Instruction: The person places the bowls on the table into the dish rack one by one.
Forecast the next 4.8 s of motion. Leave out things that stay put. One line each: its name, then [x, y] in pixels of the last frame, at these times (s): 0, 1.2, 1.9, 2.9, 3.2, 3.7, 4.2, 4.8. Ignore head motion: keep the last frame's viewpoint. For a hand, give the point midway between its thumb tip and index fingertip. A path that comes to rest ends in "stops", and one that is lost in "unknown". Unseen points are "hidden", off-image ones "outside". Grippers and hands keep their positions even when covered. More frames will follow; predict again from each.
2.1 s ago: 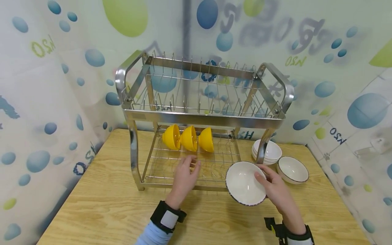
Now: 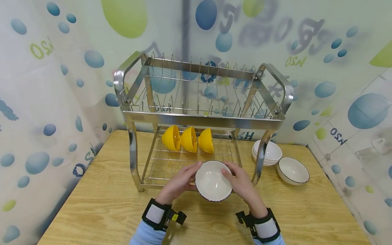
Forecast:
white floral bowl with dark rim: [214, 181] [205, 167] [198, 162] [192, 158] [195, 158] [202, 147] [213, 139] [228, 136]
left hand: [201, 165] [190, 159] [183, 155] [177, 152] [181, 152] [190, 140] [203, 129] [222, 122]
right hand: [218, 166] [228, 162] [257, 169] [247, 176] stops

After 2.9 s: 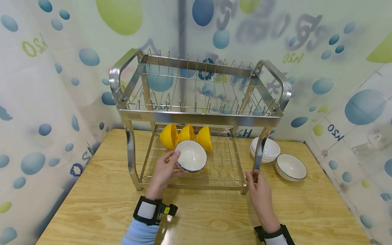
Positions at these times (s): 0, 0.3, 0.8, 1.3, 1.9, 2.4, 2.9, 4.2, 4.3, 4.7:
white floral bowl with dark rim: [190, 157] [193, 156] [200, 145] [211, 137] [226, 134] [227, 138] [228, 135] stops
left hand: [176, 151] [180, 150] [188, 138] [201, 127] [220, 120] [223, 130] [226, 131] stops

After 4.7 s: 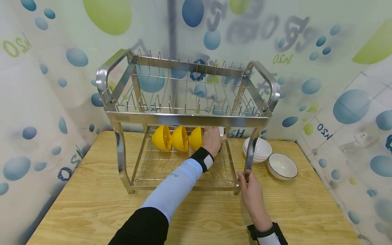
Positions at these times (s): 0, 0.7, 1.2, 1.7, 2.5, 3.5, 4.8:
white floral bowl with dark rim: [221, 133] [220, 134] [220, 135] [221, 136] [217, 139] stops
left hand: [217, 133] [216, 132] [217, 133] [216, 132] [212, 136] [179, 152] [160, 154]
right hand: [237, 175] [237, 175] [237, 175] [237, 175] [239, 169] [253, 168] [287, 170]

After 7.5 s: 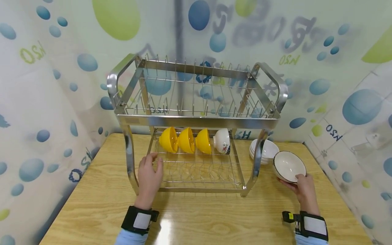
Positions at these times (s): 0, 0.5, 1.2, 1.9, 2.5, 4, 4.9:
white floral bowl with dark rim: [289, 167] [287, 169] [282, 171] [270, 175] [249, 177] [217, 175] [213, 179]
left hand: [156, 157] [163, 157] [171, 156] [182, 154] [187, 154] [201, 160] [201, 162]
right hand: [299, 173] [298, 171] [293, 170] [278, 170] [258, 169] [224, 166] [218, 166]

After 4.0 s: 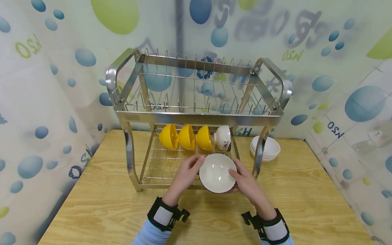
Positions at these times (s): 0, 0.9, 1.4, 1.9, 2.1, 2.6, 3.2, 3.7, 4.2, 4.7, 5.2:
white floral bowl with dark rim: [218, 173] [214, 176] [209, 171] [198, 165] [195, 164] [187, 163] [176, 158] [168, 156] [163, 152] [164, 155] [166, 157]
left hand: [202, 157] [202, 160] [196, 158] [184, 154] [180, 153] [173, 151] [161, 149] [159, 147] [161, 148] [162, 150] [164, 151]
right hand: [225, 164] [219, 164] [223, 162] [250, 160] [256, 161] [256, 164] [250, 168] stops

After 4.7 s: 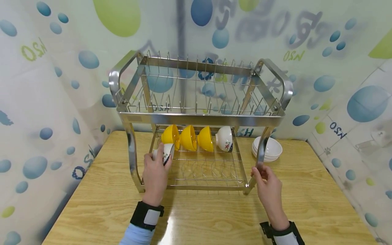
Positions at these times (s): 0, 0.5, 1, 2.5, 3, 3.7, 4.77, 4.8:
white floral bowl with dark rim: [166, 155] [168, 157] [169, 161] stops
left hand: [164, 151] [166, 152] [166, 153] [168, 151] [167, 151] [161, 151] [156, 151] [156, 151]
right hand: [251, 168] [251, 168] [252, 168] [261, 165] [270, 162] [278, 156] stops

